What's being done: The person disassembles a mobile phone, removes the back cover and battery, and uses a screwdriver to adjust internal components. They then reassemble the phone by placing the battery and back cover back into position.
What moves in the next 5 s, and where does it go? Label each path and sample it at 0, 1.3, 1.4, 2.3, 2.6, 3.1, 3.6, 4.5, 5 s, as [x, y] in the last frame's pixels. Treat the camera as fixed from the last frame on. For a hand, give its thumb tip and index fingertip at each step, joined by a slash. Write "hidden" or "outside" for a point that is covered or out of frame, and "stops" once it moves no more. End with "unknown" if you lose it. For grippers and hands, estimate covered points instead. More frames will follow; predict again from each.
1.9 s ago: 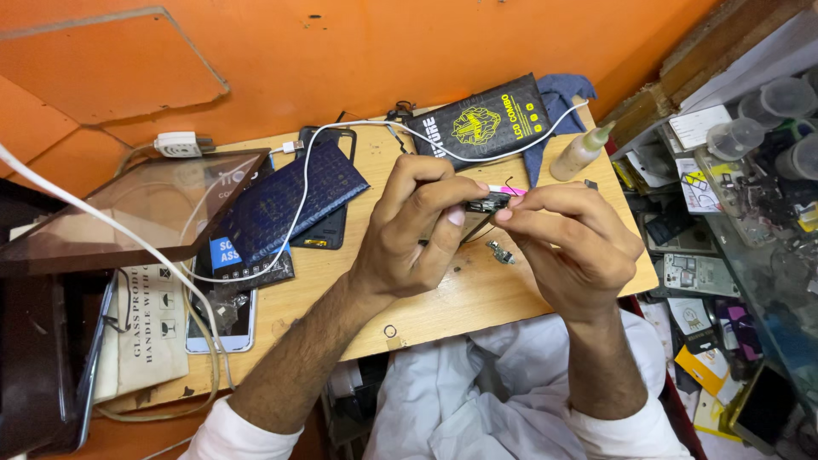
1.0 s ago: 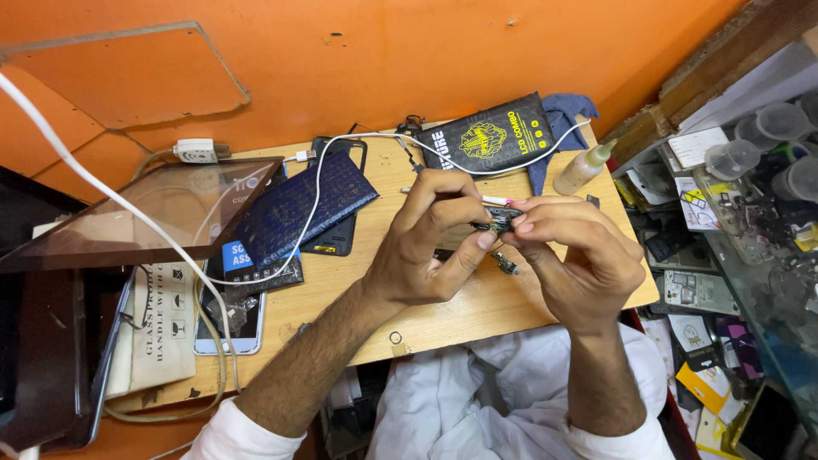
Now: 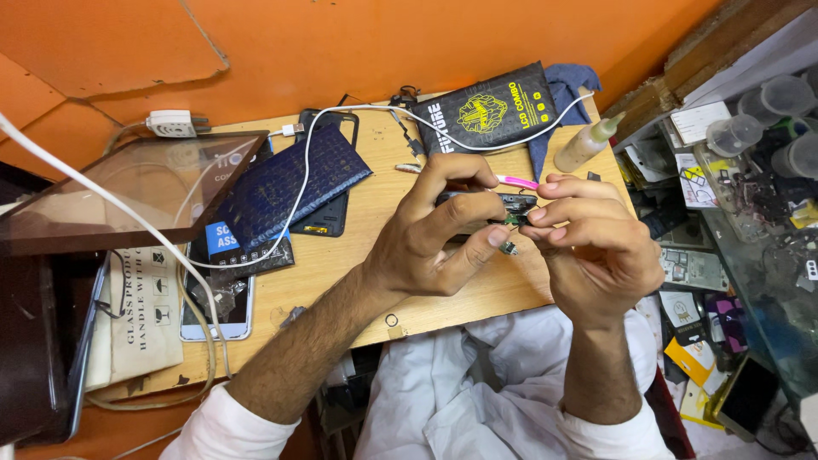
small green charging circuit board: [514, 220] [517, 222] [517, 223] [505, 217] [502, 204] [499, 210] [496, 201] [495, 197] [498, 204]
left hand: [504, 233]/[501, 209] [513, 239]/[501, 211] [511, 237]/[499, 210] [485, 223]/[488, 164] [481, 216]/[490, 179] [482, 211]/[488, 178] [492, 217]/[488, 179] [490, 206]/[490, 181] [493, 213]/[489, 189]
right hand: [519, 225]/[564, 230] [532, 222]/[562, 218] [534, 225]/[564, 222] [511, 224]/[544, 208] [510, 212]/[533, 200] [513, 210]/[541, 197] [510, 210]/[532, 195] [522, 208]/[529, 200] [514, 201]/[538, 198]

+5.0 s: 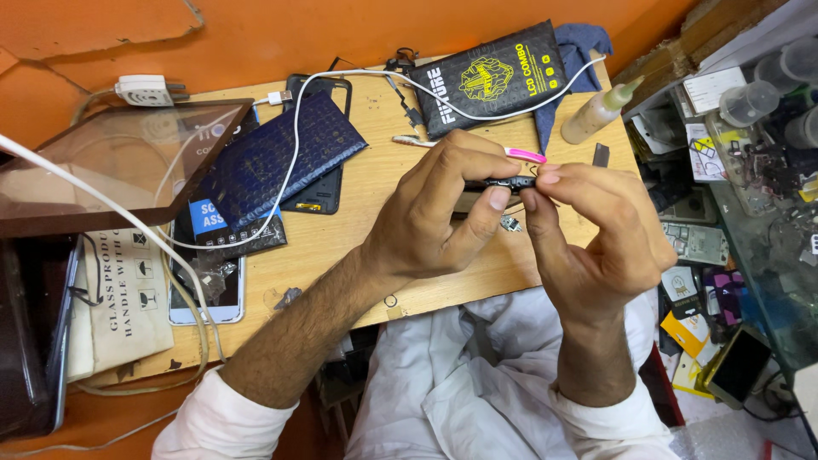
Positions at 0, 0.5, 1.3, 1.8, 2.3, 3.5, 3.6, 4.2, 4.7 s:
opened black smartphone: [481, 193] [489, 211] [505, 180] [505, 179] [503, 182] [496, 184] stops
small green charging circuit board: [510, 184] [512, 208] [536, 221] [534, 203] [530, 210] [527, 202] [526, 201] [534, 200] [533, 203]
left hand: [505, 194]/[502, 167] [507, 213]/[498, 186] [499, 206]/[514, 191] [508, 217]/[508, 192] [507, 205]/[497, 197] [498, 212]/[512, 180] [505, 216]/[510, 182] [524, 217]/[517, 190] [516, 230]/[515, 191]
right hand: [527, 181]/[556, 178] [528, 213]/[555, 207] [545, 219]/[565, 237] [544, 202]/[556, 217] [532, 211]/[545, 225] [544, 204]/[565, 203] [543, 203]/[561, 198] [544, 196]/[565, 195] [547, 197]/[572, 201]

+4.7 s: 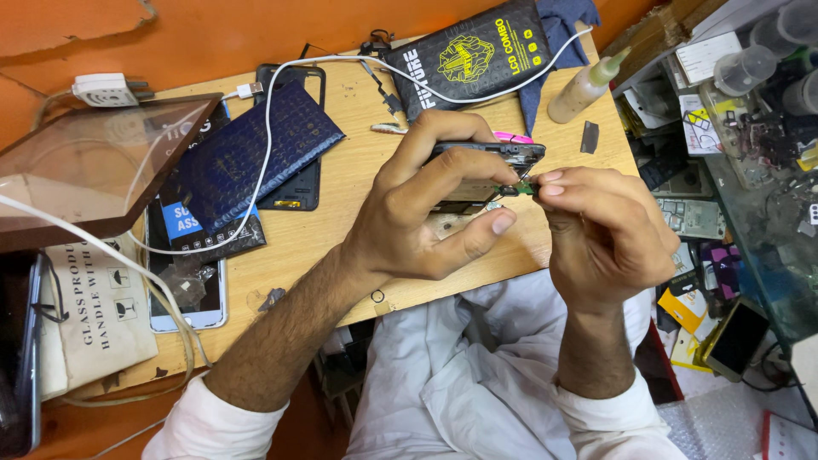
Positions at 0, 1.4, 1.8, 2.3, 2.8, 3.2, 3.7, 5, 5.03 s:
small green charging circuit board: [519, 189] [521, 195] [523, 195] [510, 168] [523, 170] [504, 165] [504, 155] [509, 161] [509, 160]
left hand: [502, 218]/[499, 177] [510, 211]/[502, 180] [512, 210]/[501, 176] [486, 180]/[482, 129] [504, 183]/[482, 141] [506, 181]/[482, 134] [508, 180]/[483, 136] [492, 168]/[483, 147] [492, 168]/[482, 147]
right hand: [534, 182]/[560, 185] [542, 185]/[564, 189] [546, 191]/[567, 187] [519, 171]/[553, 166] [533, 172]/[570, 166] [508, 173]/[536, 170] [518, 167]/[544, 157] [551, 166]/[587, 145] [553, 167]/[587, 146]

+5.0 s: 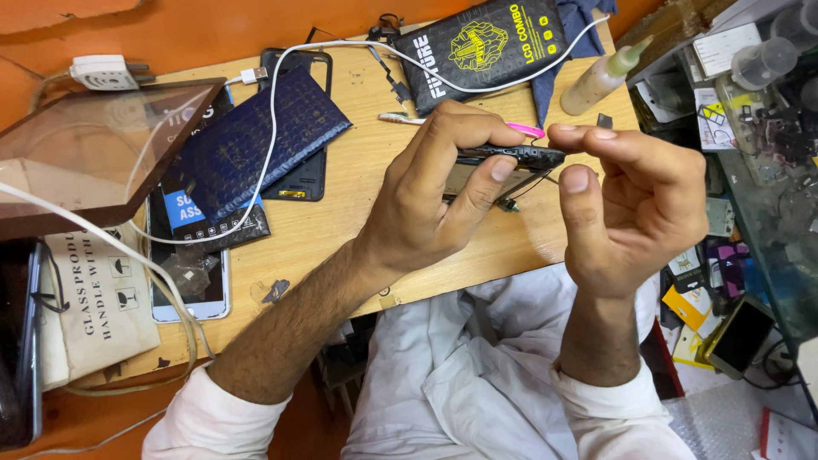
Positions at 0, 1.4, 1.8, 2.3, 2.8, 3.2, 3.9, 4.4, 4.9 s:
opened black smartphone: [493, 171] [491, 171] [484, 165] [467, 159] [466, 155] [467, 160] [486, 180] [475, 183] [474, 186]
small green charging circuit board: [527, 157] [522, 144] [516, 129] [496, 108] [496, 105] [497, 110] [517, 136] [510, 130] [508, 132]
left hand: [508, 165]/[499, 142] [502, 155]/[495, 126] [490, 135]/[479, 114] [471, 113]/[464, 97] [469, 110]/[462, 94] [471, 113]/[464, 98] [495, 141]/[488, 120] [487, 132]/[480, 116] [485, 141]/[488, 116]
right hand: [571, 165]/[608, 143] [554, 154]/[593, 134] [549, 167]/[582, 152] [502, 190]/[514, 138] [491, 189]/[501, 151] [504, 172]/[507, 163] [549, 142]/[536, 152] [528, 149]/[525, 144] [529, 152]/[528, 146]

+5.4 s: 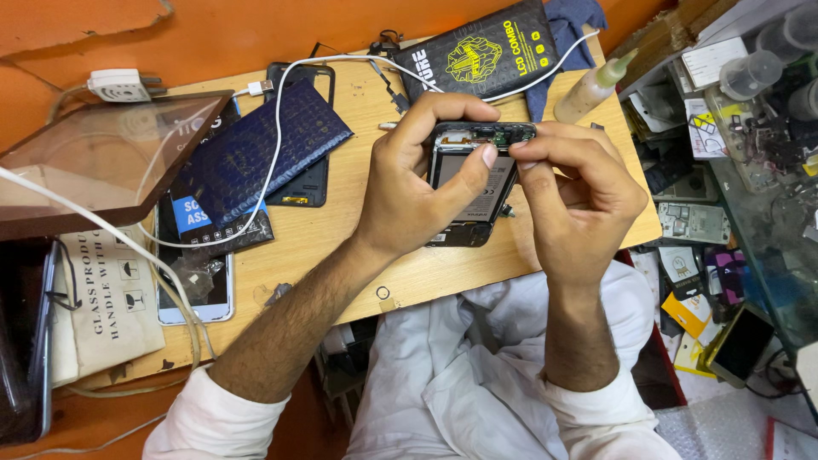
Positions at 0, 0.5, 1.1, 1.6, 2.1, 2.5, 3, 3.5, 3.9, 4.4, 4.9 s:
small green charging circuit board: [507, 138] [513, 138] [509, 139] [504, 139] [507, 153] [500, 158] [505, 152] [500, 152] [505, 148] [498, 145] [513, 146]
left hand: [490, 151]/[484, 121] [495, 156]/[494, 118] [491, 153]/[487, 124] [489, 158]/[486, 127] [485, 167]/[484, 139] [480, 167]/[475, 145] [486, 168]/[480, 140] [487, 165]/[470, 138] [491, 161]/[478, 134] [485, 140]/[492, 128] [504, 226]/[471, 118]
right hand: [525, 154]/[526, 155] [536, 145]/[562, 135] [531, 147]/[554, 138] [525, 158]/[510, 146] [526, 166]/[574, 148] [514, 178]/[562, 164] [522, 168]/[570, 151] [515, 168]/[562, 152] [517, 160]/[556, 130] [517, 140]/[531, 138] [533, 154]/[544, 149]

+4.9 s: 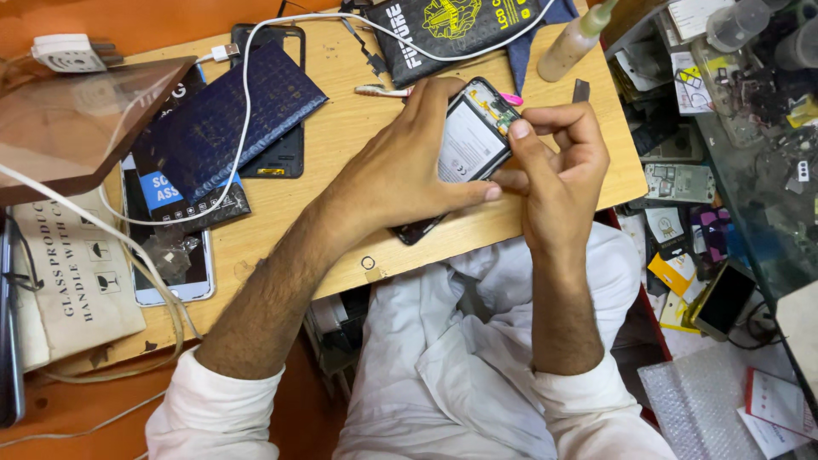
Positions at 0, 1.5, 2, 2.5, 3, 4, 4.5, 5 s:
opened black smartphone: [454, 156] [378, 206] [365, 200] [356, 204] [355, 201] [354, 198] [350, 201] [418, 231]
small green charging circuit board: [500, 112] [433, 201] [426, 198] hidden hidden hidden hidden hidden
black plastic phone end cover: hidden [424, 134] [453, 153] [426, 207] [421, 203] [417, 201] [415, 197] [422, 238]
left hand: [492, 198]/[456, 84] [383, 246]/[404, 157] [386, 245]/[408, 163] [409, 251]/[400, 199] [406, 249]/[415, 216] [423, 227]/[412, 191] [418, 238]/[390, 161] [426, 263]/[411, 212]
right hand: [521, 121]/[533, 116] [422, 146]/[427, 123] [477, 140]/[462, 132] [425, 179]/[417, 168] [417, 177]/[417, 163] [423, 179]/[427, 170] [436, 172]/[442, 153] [441, 237]/[452, 217]

